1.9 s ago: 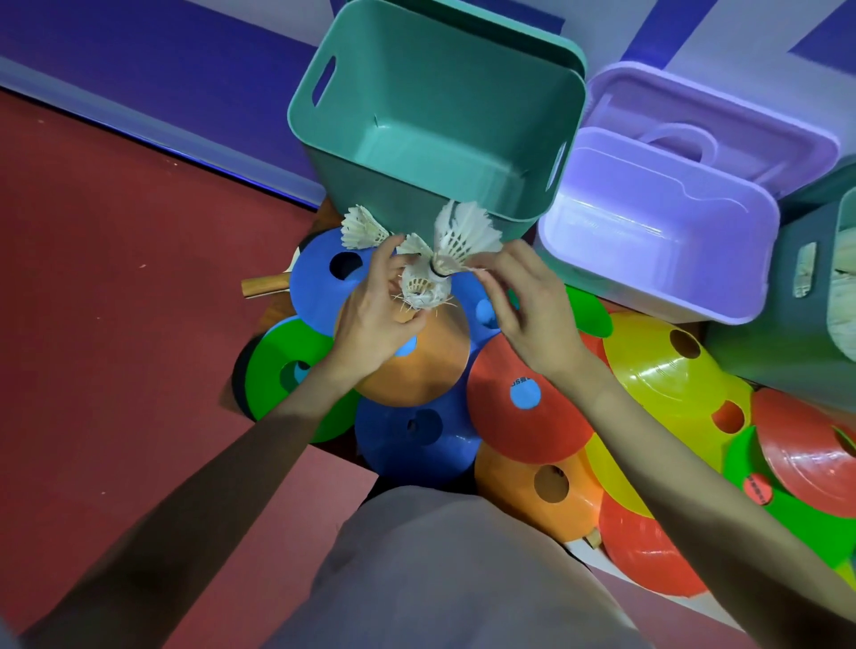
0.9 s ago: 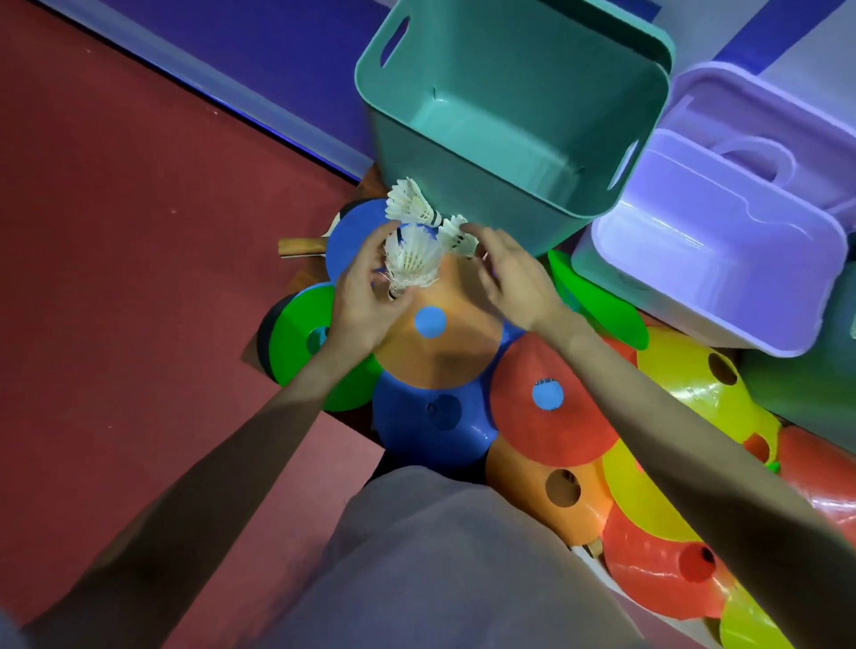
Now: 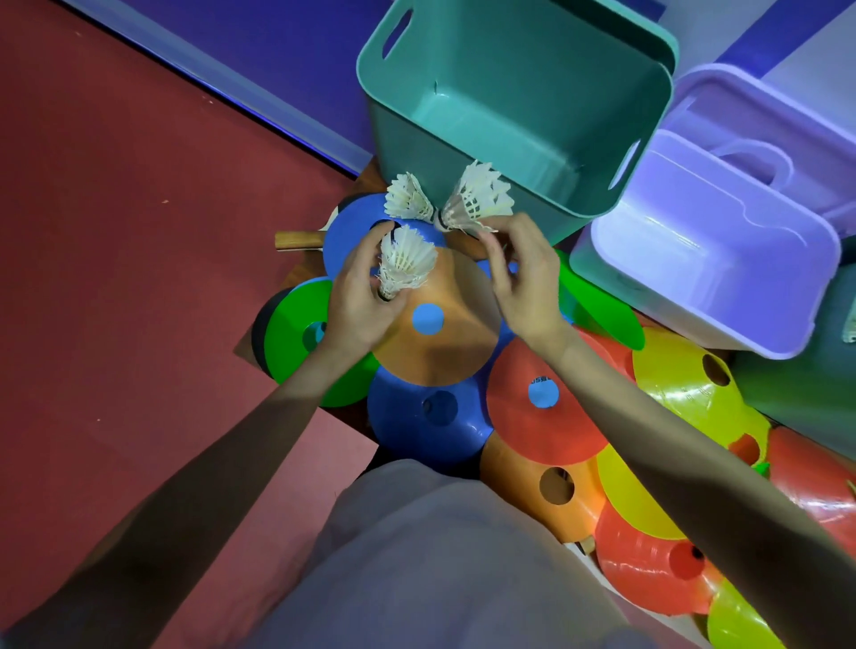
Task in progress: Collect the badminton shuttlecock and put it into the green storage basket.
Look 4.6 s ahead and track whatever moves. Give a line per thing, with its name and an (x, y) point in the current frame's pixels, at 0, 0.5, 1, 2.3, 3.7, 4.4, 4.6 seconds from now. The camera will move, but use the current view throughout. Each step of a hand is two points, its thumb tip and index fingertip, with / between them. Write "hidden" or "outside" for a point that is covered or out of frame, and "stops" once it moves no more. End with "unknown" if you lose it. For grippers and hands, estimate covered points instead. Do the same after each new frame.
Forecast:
stack of white shuttlecocks: (403, 264) (399, 258) (361, 247) (728, 377) outside outside outside
white feather shuttlecock: (475, 199) (403, 239) (358, 231) hidden hidden hidden hidden
white feather shuttlecock: (409, 199) (409, 199) (403, 198) (784, 374) hidden hidden hidden
left hand: (413, 288)/(392, 229) (411, 282)/(384, 230) (377, 284)/(339, 236) (694, 403)/(715, 342) outside (742, 436)/(749, 392) (691, 450)/(734, 384)
right hand: (490, 229)/(485, 231) (434, 260)/(420, 235) (435, 215)/(402, 181) (808, 410)/(785, 413) outside outside (819, 510)/(851, 483)

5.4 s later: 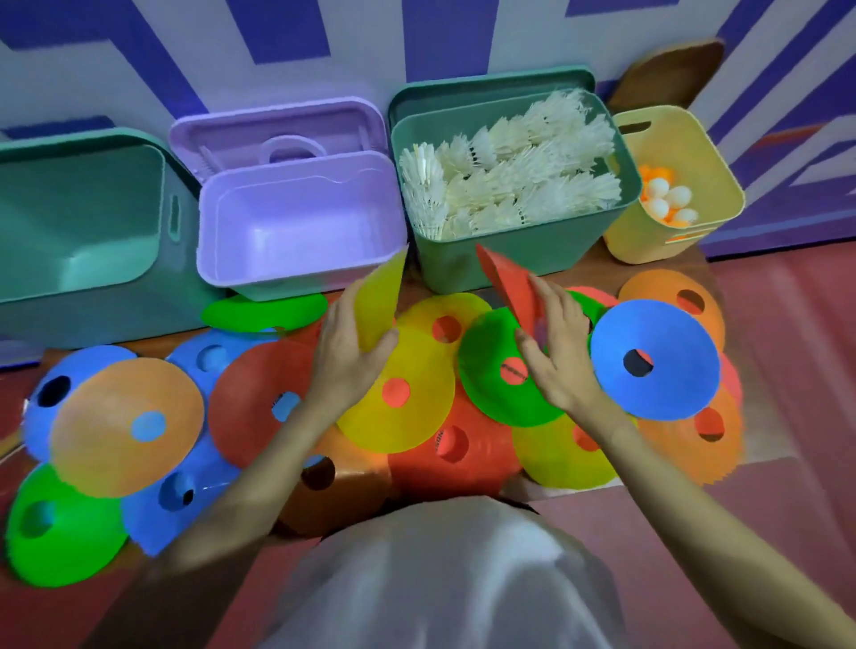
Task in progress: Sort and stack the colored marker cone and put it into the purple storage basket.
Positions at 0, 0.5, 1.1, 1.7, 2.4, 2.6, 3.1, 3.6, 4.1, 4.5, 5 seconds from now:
yellow marker cone: (379, 300) (361, 319) (434, 355) (415, 348) (397, 335) hidden hidden hidden hidden hidden hidden
red marker cone: (511, 285) (448, 325) (441, 355) (422, 347) (411, 332) hidden hidden hidden hidden hidden hidden
green marker cone: (512, 368) (512, 368) (512, 368) (523, 366) (538, 323) (486, 350) (493, 376) (526, 375) (503, 364) (461, 317) hidden
blue marker cone: (654, 359) (654, 359) (654, 359) (654, 359) (654, 359) (654, 359) (654, 359) (651, 357) (610, 341) (503, 360) (505, 361)
left hand: (394, 327)/(361, 282) (325, 302)/(356, 305) (390, 342)/(397, 333) (375, 338)/(383, 327) (374, 322)/(379, 318) unknown
right hand: (515, 326)/(529, 280) (515, 305)/(498, 332) (471, 353)/(503, 316) (554, 385)/(588, 353) (606, 357)/(599, 364) (552, 357)/(552, 361) (576, 388)/(583, 372) (648, 408)/(631, 440) (632, 396)/(635, 404) (559, 404)/(560, 418) (617, 459)/(631, 464)

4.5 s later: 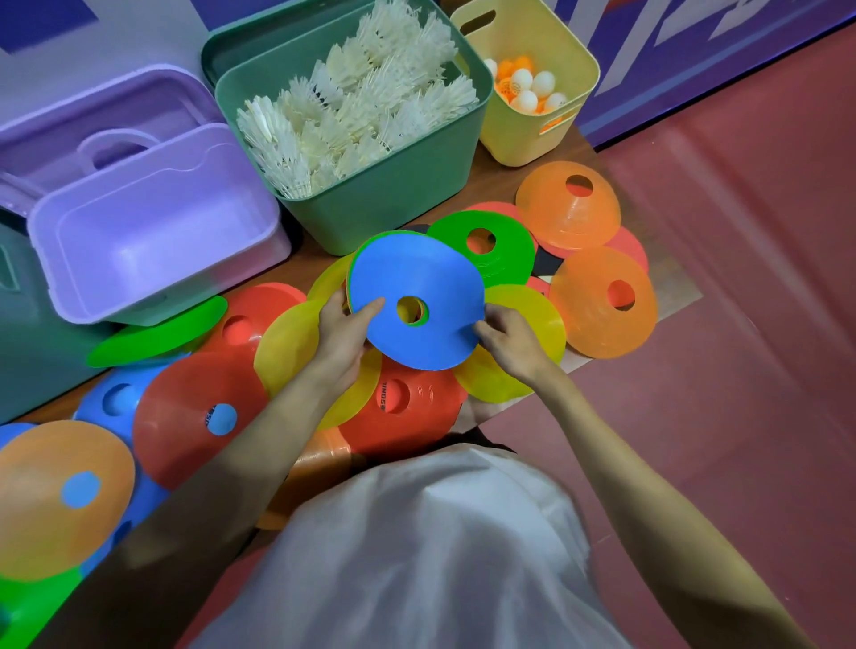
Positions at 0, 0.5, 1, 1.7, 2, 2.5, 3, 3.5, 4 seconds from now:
blue marker cone: (416, 300) (419, 300) (416, 313) (360, 343) (386, 351) (398, 353) (398, 343) hidden hidden
yellow marker cone: (515, 344) (515, 344) (507, 339) (385, 277) (376, 285) (357, 293) (352, 283) (318, 289) (390, 343)
green marker cone: (481, 246) (481, 246) (481, 246) (481, 246) (481, 246) (470, 253) (466, 239) (406, 252) (390, 266)
left hand: (382, 298)/(373, 286) (381, 311)/(374, 287) (379, 316)/(374, 297) (317, 286)/(334, 284) (339, 307)/(335, 291) (319, 309)/(312, 293) (315, 298)/(308, 286) (307, 281)/(314, 279) (322, 257)/(341, 254)
right hand: (473, 324)/(482, 337) (550, 356)/(565, 355) (539, 340)/(546, 350) (403, 335)/(384, 322) (400, 341)/(378, 338) (479, 296)/(477, 244) (435, 288)/(475, 226) (475, 236)/(452, 258) (448, 274)/(459, 223)

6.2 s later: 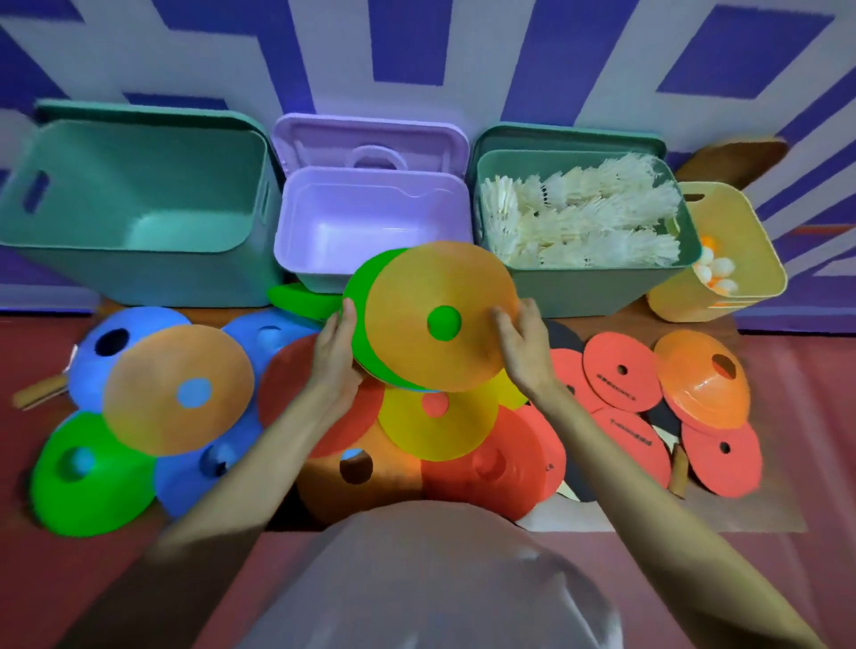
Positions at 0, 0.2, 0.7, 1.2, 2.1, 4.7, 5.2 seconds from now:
green marker cone: (364, 314) (334, 309) (363, 265) hidden hidden hidden hidden
orange marker cone: (441, 317) (407, 286) (359, 203) (363, 225) (372, 236) stops
red marker cone: (486, 468) (486, 468) (486, 468) (486, 468) (486, 468) (572, 429) (511, 366)
left hand: (350, 301)/(367, 297) (326, 276)/(342, 273) (303, 178)/(319, 185) (316, 234)/(310, 221) (353, 259)/(361, 243) unknown
right hand: (496, 305)/(485, 321) (450, 291)/(469, 262) (410, 200)/(416, 204) (400, 218)/(410, 212) (441, 277)/(438, 260) (585, 395)/(587, 416) (528, 421)/(495, 397)

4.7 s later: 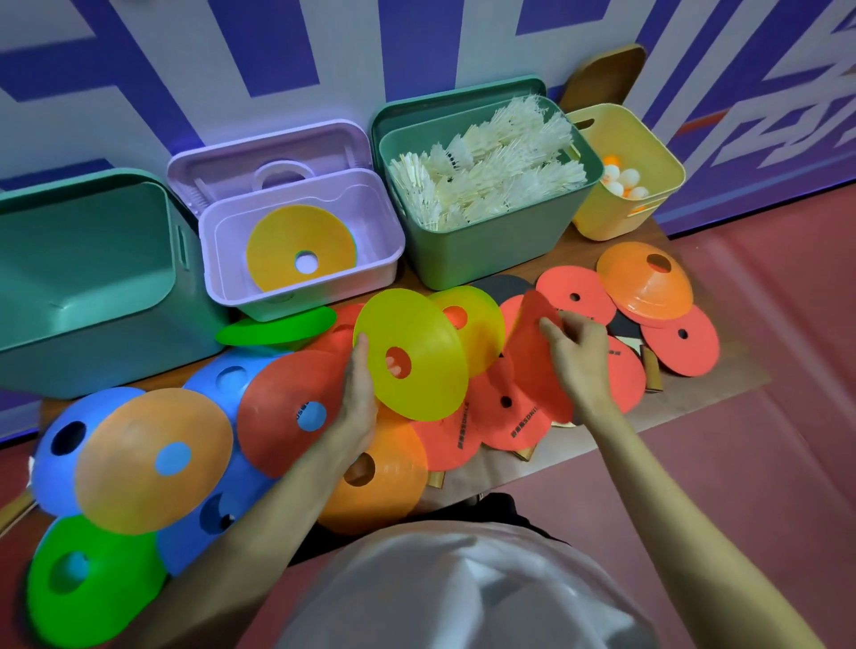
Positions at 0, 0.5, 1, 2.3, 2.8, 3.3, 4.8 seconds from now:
red marker cone: (538, 356) (468, 319) (543, 293) hidden hidden hidden hidden
orange marker cone: (645, 281) (645, 281) (645, 281) (535, 285) (444, 329) (367, 341) (340, 414)
yellow marker cone: (471, 325) (471, 325) (471, 325) (471, 325) (467, 327) (463, 328) (308, 344)
right hand: (539, 323)/(547, 339) (497, 364)/(461, 353) (574, 334)/(535, 329) (567, 278)/(582, 271) (510, 324)/(518, 325) (448, 321)/(439, 303) (353, 337)/(360, 294)

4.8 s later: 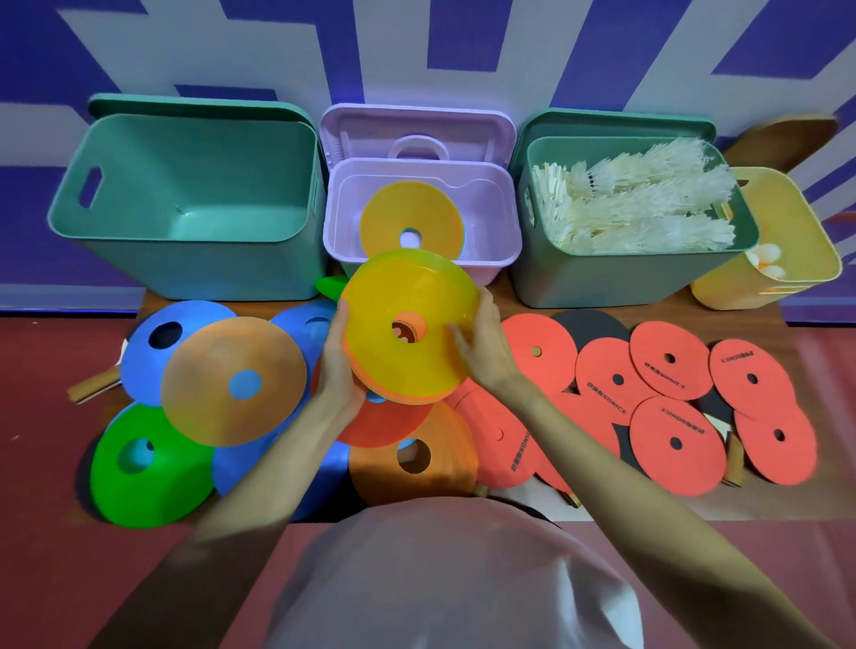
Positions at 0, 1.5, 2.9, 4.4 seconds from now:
yellow marker cone: (411, 322) (309, 378) hidden hidden
red marker cone: (377, 415) (405, 350) (297, 387) hidden
green marker cone: (330, 286) (330, 286) (376, 307) hidden
left hand: (348, 300)/(372, 311) (292, 339)/(334, 334) (238, 381)/(266, 368) unknown
right hand: (452, 329)/(471, 290) (469, 351)/(461, 350) (431, 346)/(432, 339) unknown

